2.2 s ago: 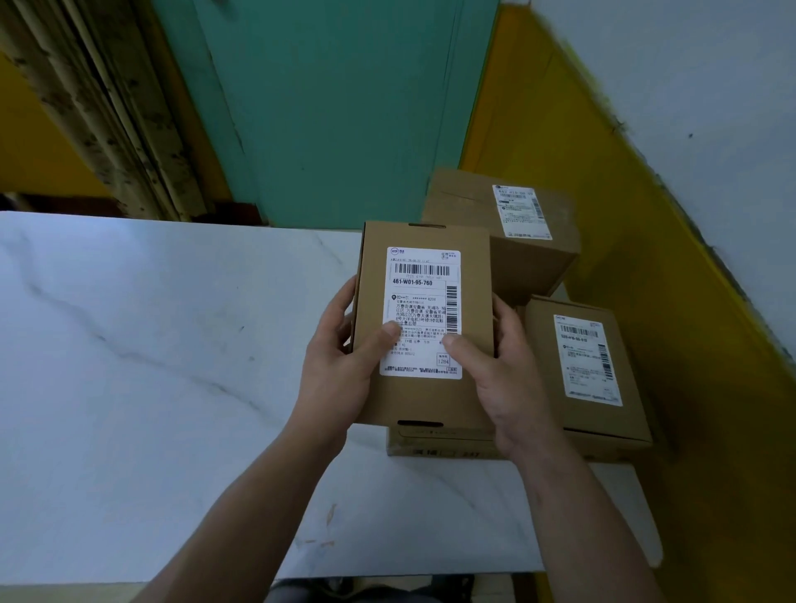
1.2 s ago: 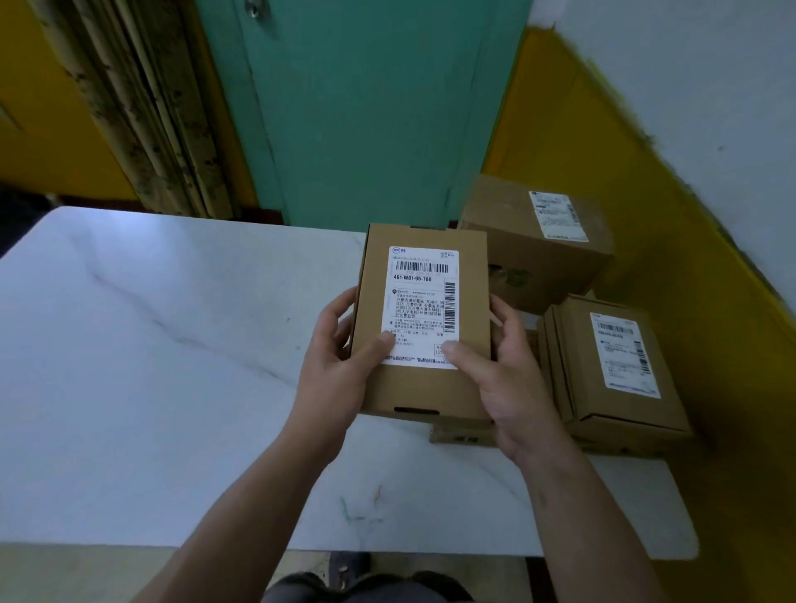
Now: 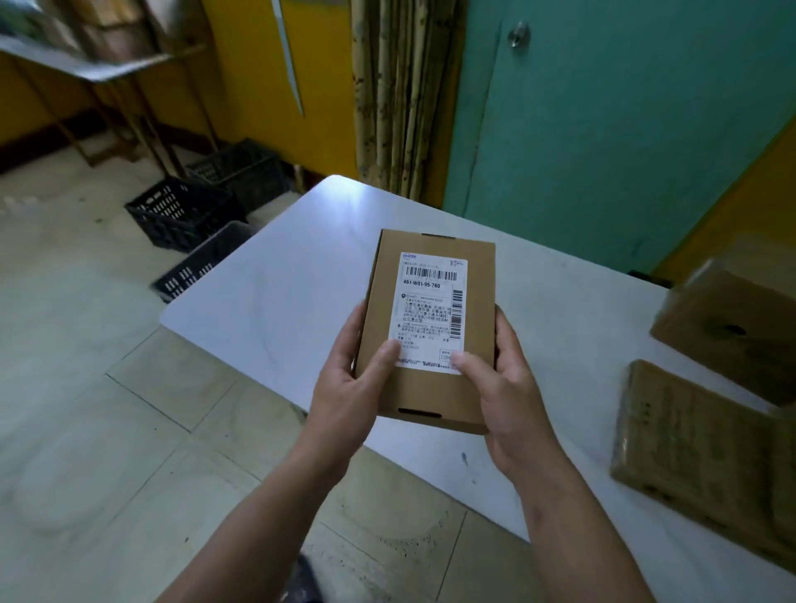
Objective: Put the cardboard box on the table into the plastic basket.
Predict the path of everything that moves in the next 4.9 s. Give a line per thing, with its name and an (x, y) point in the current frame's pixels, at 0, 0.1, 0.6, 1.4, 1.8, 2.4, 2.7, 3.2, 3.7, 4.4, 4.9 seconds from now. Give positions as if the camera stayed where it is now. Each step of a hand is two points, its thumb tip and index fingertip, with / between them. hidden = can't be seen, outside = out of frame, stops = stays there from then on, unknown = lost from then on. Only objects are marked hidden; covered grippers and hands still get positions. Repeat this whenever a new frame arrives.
small brown cardboard box with white label: (428, 327) (366, 315) (167, 276) (117, 191) (124, 182) (143, 177) (158, 182) (173, 181) (190, 221) (230, 271) (240, 276)
left hand: (391, 339)/(369, 292) (324, 328)/(305, 282) (106, 286)/(86, 248) (75, 185)/(60, 166) (90, 177)/(88, 162) (112, 172)/(120, 157) (130, 174)/(141, 158) (137, 170)/(143, 172) (160, 214)/(164, 218) (204, 271)/(206, 276) (216, 276)/(219, 280)
right hand: (451, 355)/(465, 301) (384, 332)/(401, 286) (174, 281)/(188, 239) (123, 191)/(146, 169) (122, 177)/(145, 161) (138, 176)/(165, 171) (170, 165)/(205, 171) (184, 180)/(202, 184) (194, 225)/(206, 231) (234, 279)/(242, 280) (241, 287)/(252, 289)

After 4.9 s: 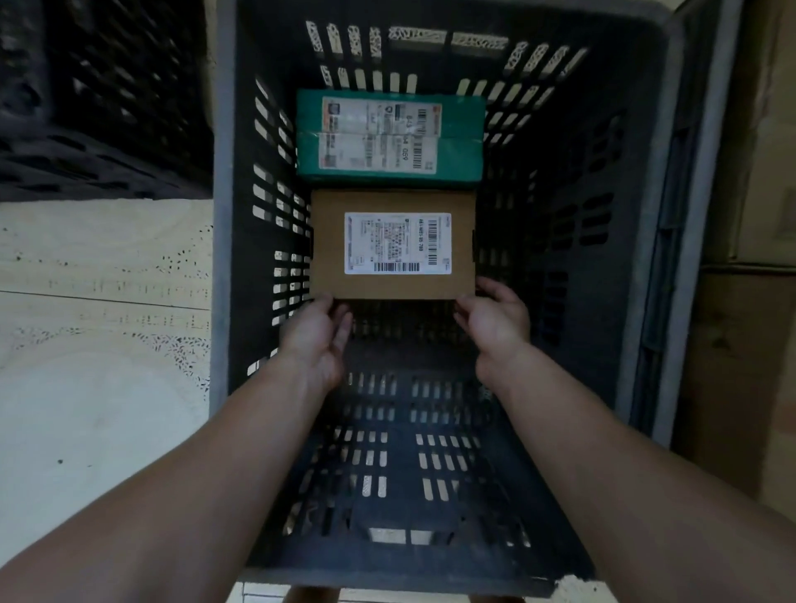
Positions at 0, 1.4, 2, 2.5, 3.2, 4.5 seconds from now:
small brown cardboard box with white label: (394, 245) (396, 265) (396, 265) (396, 265) hidden hidden

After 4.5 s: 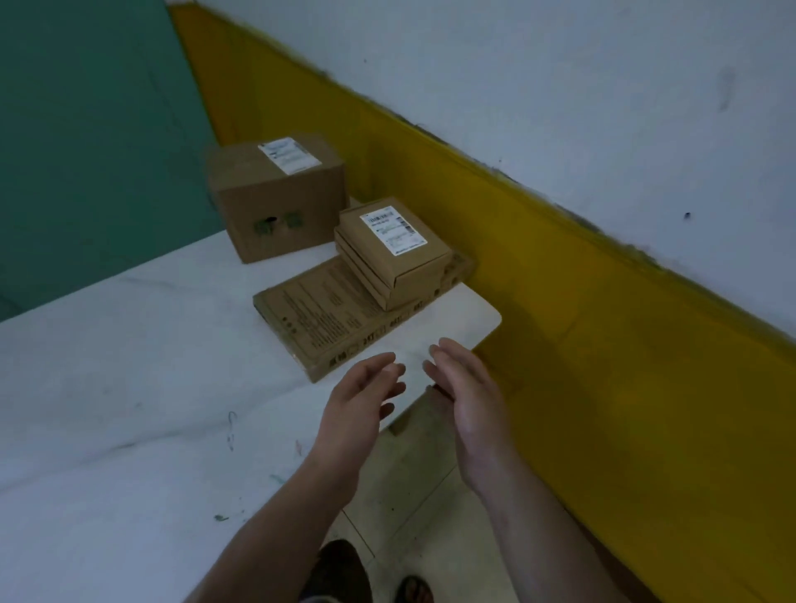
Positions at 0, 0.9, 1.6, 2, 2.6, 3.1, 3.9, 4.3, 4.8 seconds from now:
small brown cardboard box with white label: (394, 236) (390, 241) (384, 240) (349, 230) (324, 225) (317, 223) (329, 227) stops
left hand: (394, 361)/(401, 352) (389, 239)/(380, 233) (395, 240)/(375, 236) (347, 220)/(322, 218) (310, 204)/(275, 195) (292, 171)/(284, 179) (305, 186)/(285, 180) (310, 196)/(269, 184) (314, 203)/(267, 175)
right hand: (433, 351)/(434, 334) (431, 219)/(442, 210) (416, 229)/(413, 221) (389, 216)/(387, 196) (351, 191)/(348, 162) (348, 198)/(345, 162) (349, 175)/(344, 148) (347, 177)/(342, 150) (350, 183)/(342, 153)

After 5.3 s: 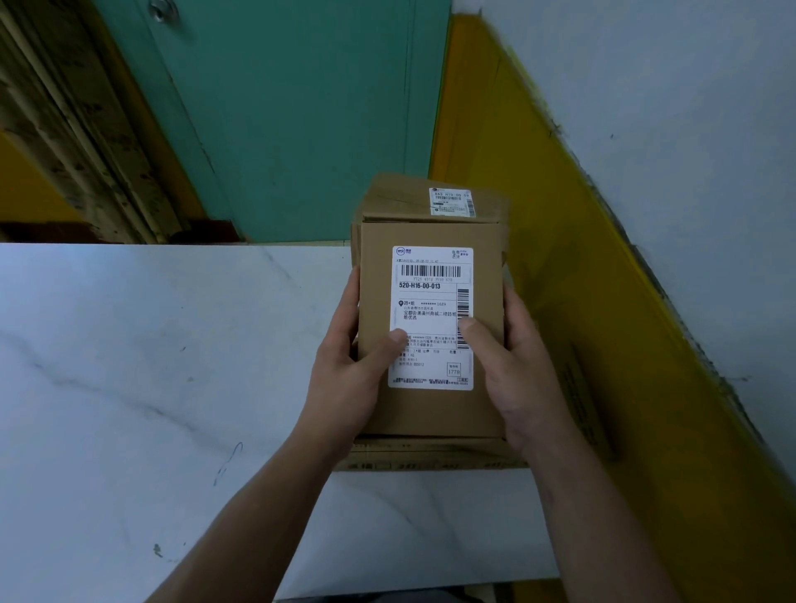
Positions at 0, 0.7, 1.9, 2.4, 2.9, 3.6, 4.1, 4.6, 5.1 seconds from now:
small brown cardboard box with white label: (432, 328) (437, 327) (329, 316) (295, 347) (233, 476) outside outside outside outside
left hand: (397, 328)/(359, 266) (403, 323)/(371, 269) (282, 328)/(256, 280) (240, 387)/(208, 320) (158, 543)/(107, 480) outside outside outside outside
right hand: (460, 319)/(480, 268) (464, 323)/(481, 270) (343, 347)/(368, 296) (314, 388)/(330, 324) (267, 528)/(275, 451) outside outside outside outside

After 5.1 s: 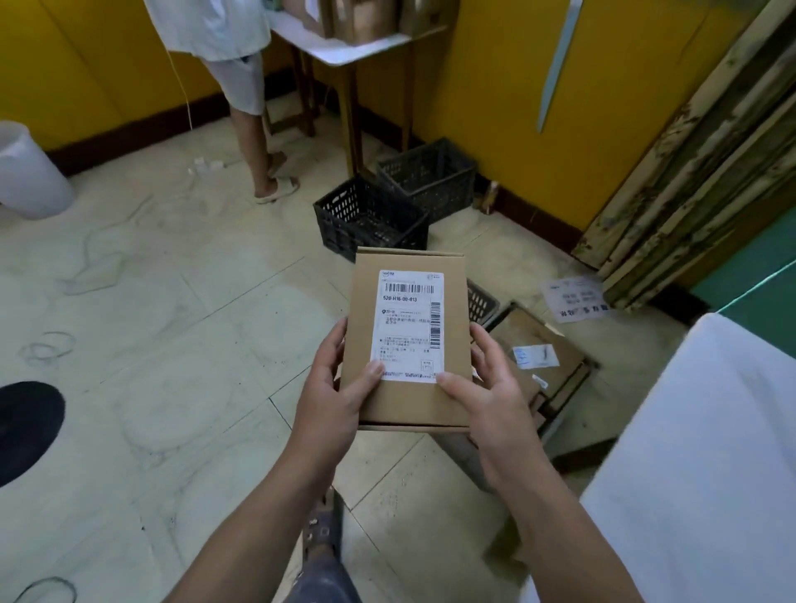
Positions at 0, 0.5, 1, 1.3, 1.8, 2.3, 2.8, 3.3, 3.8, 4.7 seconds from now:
small brown cardboard box with white label: (408, 338) (377, 249) (416, 221) (431, 228) (427, 264) (423, 310) stops
left hand: (378, 360)/(351, 312) (342, 247)/(338, 212) (388, 211)/(394, 186) (406, 204)/(407, 190) (397, 260)/(397, 264) (399, 304)/(401, 302) (398, 313)/(392, 314) (401, 316)/(401, 317) (406, 305)/(404, 313) (424, 236)/(432, 238)
right hand: (437, 372)/(464, 323) (380, 263)/(414, 237) (435, 208)/(456, 205) (441, 227)/(457, 232) (420, 267)/(427, 279) (430, 322)/(440, 336) (429, 330)/(437, 339) (425, 335)/(436, 340) (426, 330)/(437, 332) (447, 258)/(458, 257)

